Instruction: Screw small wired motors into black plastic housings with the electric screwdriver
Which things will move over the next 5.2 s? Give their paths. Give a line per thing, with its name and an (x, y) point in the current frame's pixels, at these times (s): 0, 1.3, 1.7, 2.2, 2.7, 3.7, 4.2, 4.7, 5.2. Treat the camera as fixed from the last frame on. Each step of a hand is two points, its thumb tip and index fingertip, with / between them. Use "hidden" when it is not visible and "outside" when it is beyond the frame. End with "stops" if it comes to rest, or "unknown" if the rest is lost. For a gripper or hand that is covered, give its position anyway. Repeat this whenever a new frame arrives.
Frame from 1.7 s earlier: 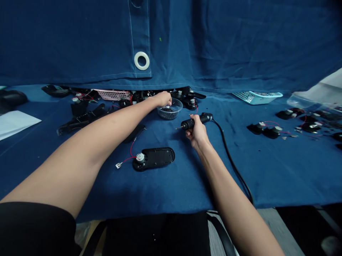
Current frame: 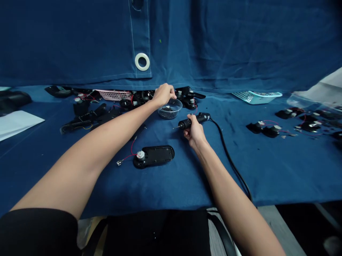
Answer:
black electric screwdriver: (193, 121) (180, 120) (179, 121) (178, 122) (177, 122) (178, 123) (181, 122) (206, 87) (191, 81)
black oblong housing with motor: (154, 156) (154, 156) (154, 156) (154, 156) (154, 156) (154, 156) (154, 156) (164, 148) (167, 147)
left hand: (174, 98)/(173, 98) (155, 127)/(158, 123) (155, 127)/(159, 125) (155, 129)/(158, 126) (156, 127)/(156, 126) (155, 127)/(153, 126) (153, 134)/(150, 122) (156, 160)/(159, 141) (162, 158)/(162, 139)
right hand: (189, 115)/(190, 123) (182, 111)/(174, 118) (180, 112)/(172, 119) (179, 113)/(170, 120) (179, 113)/(171, 119) (179, 113)/(171, 120) (182, 113)/(175, 119) (192, 94)/(191, 99) (166, 115)/(173, 109)

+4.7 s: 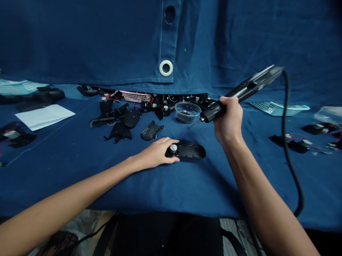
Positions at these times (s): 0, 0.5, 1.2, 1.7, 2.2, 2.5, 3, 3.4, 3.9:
black electric screwdriver: (240, 93) (227, 87) (214, 94) (207, 95) (203, 97) (192, 99) (199, 101) stops
right hand: (223, 99)/(221, 104) (194, 118)/(202, 112) (187, 122)/(195, 115) (183, 122)/(193, 117) (185, 112)/(190, 106) (175, 111)/(182, 109) (178, 116)/(184, 109) (179, 115)/(183, 109) (180, 114)/(184, 111)

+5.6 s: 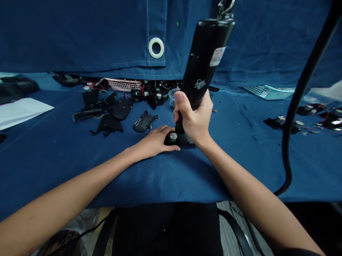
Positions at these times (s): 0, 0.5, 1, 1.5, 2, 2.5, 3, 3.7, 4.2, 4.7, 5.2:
right hand: (178, 94)/(181, 91) (178, 94)/(182, 91) (180, 95)/(182, 93) (178, 96)/(183, 93) (180, 93)/(188, 86) (181, 92)/(187, 86) (181, 95)/(187, 88) (181, 93)/(187, 89) (180, 94)/(187, 89) (183, 96)/(185, 91) (180, 93)/(185, 90)

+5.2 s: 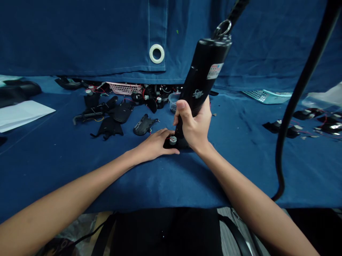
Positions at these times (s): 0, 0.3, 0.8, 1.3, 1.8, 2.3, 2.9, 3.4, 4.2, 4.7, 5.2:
black electric screwdriver: (200, 87) (199, 87) (203, 89) (203, 87) (217, 79) (200, 104) (184, 122) (179, 130) stops
black oblong housing with motor: (183, 144) (183, 143) (185, 143) (185, 142) (185, 141) (169, 136) (158, 114) (150, 113) (160, 121) (187, 98) (228, 75)
left hand: (180, 152)/(177, 136) (180, 152)/(176, 137) (180, 152)/(176, 138) (180, 152)/(177, 138) (180, 152)/(179, 135) (155, 140)/(168, 124) (150, 119)/(142, 98) (135, 102)/(137, 98) (152, 121)/(152, 117) (149, 114)/(147, 102) (162, 92)/(162, 90)
right hand: (180, 100)/(184, 96) (178, 101)/(180, 95) (173, 137)/(174, 138) (175, 133)/(178, 136) (179, 124)/(181, 129) (180, 114)/(180, 121) (177, 118)/(172, 131) (177, 115)/(176, 122) (164, 129)/(169, 132) (200, 99)/(198, 106) (240, 73)/(233, 82)

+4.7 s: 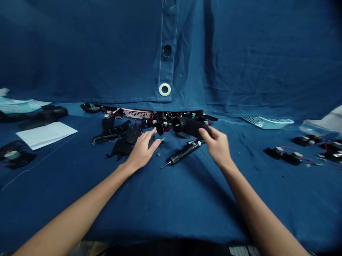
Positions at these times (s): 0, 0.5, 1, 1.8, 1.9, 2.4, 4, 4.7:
black electric screwdriver: (183, 153) (183, 153) (183, 153) (183, 153) (183, 153) (183, 153) (183, 153) (190, 149)
black oblong housing with motor: (191, 127) (223, 109) (215, 104) hidden hidden hidden hidden hidden
small wired motor on black mount: (275, 152) (275, 152) (275, 152) (275, 152) (275, 152) (275, 152) (278, 154) (268, 140)
flat black plastic housing plate: (152, 145) (152, 145) (152, 145) (152, 145) (152, 145) (152, 145) (155, 152) (151, 152)
left hand: (159, 139)/(158, 128) (170, 120)/(169, 118) (179, 97)/(179, 98) (178, 107)/(179, 104) (178, 111)/(178, 107) (149, 137)/(148, 133) (159, 157)/(159, 147) (183, 159)/(182, 148)
right hand: (202, 129)/(201, 134) (232, 109)/(228, 114) (221, 107)/(219, 110) (193, 112)/(194, 113) (192, 114)/(196, 115) (199, 119)/(201, 116) (279, 150)/(278, 152) (273, 139)/(280, 140)

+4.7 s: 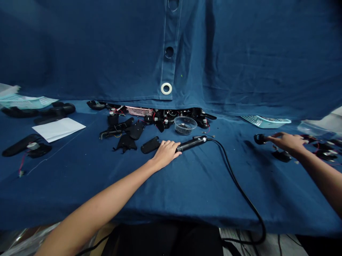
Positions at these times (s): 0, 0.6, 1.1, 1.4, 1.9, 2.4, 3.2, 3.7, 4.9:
black electric screwdriver: (188, 145) (190, 143) (190, 143) (190, 142) (200, 134) (226, 100) (203, 142) (201, 143) (199, 142)
small wired motor on black mount: (261, 139) (188, 160) (173, 165) (173, 166) (171, 163) (177, 153) (174, 154) (170, 156) (172, 155)
flat black plastic housing plate: (150, 145) (150, 145) (150, 145) (150, 145) (150, 145) (150, 145) (150, 145) (150, 145) (157, 142)
left hand: (182, 153)/(180, 144) (189, 156)/(187, 141) (177, 174)/(176, 158) (173, 173)/(177, 162) (172, 170)/(175, 158) (184, 157)/(172, 147) (171, 150)/(177, 156) (162, 137)/(168, 135) (163, 150)/(163, 144)
right hand: (265, 137)/(272, 138) (193, 158)/(193, 154) (186, 140)/(191, 138) (180, 136)/(194, 133) (189, 132)/(192, 130) (212, 111)/(214, 97) (199, 139)/(199, 137) (194, 137)/(199, 138) (175, 150)/(176, 156)

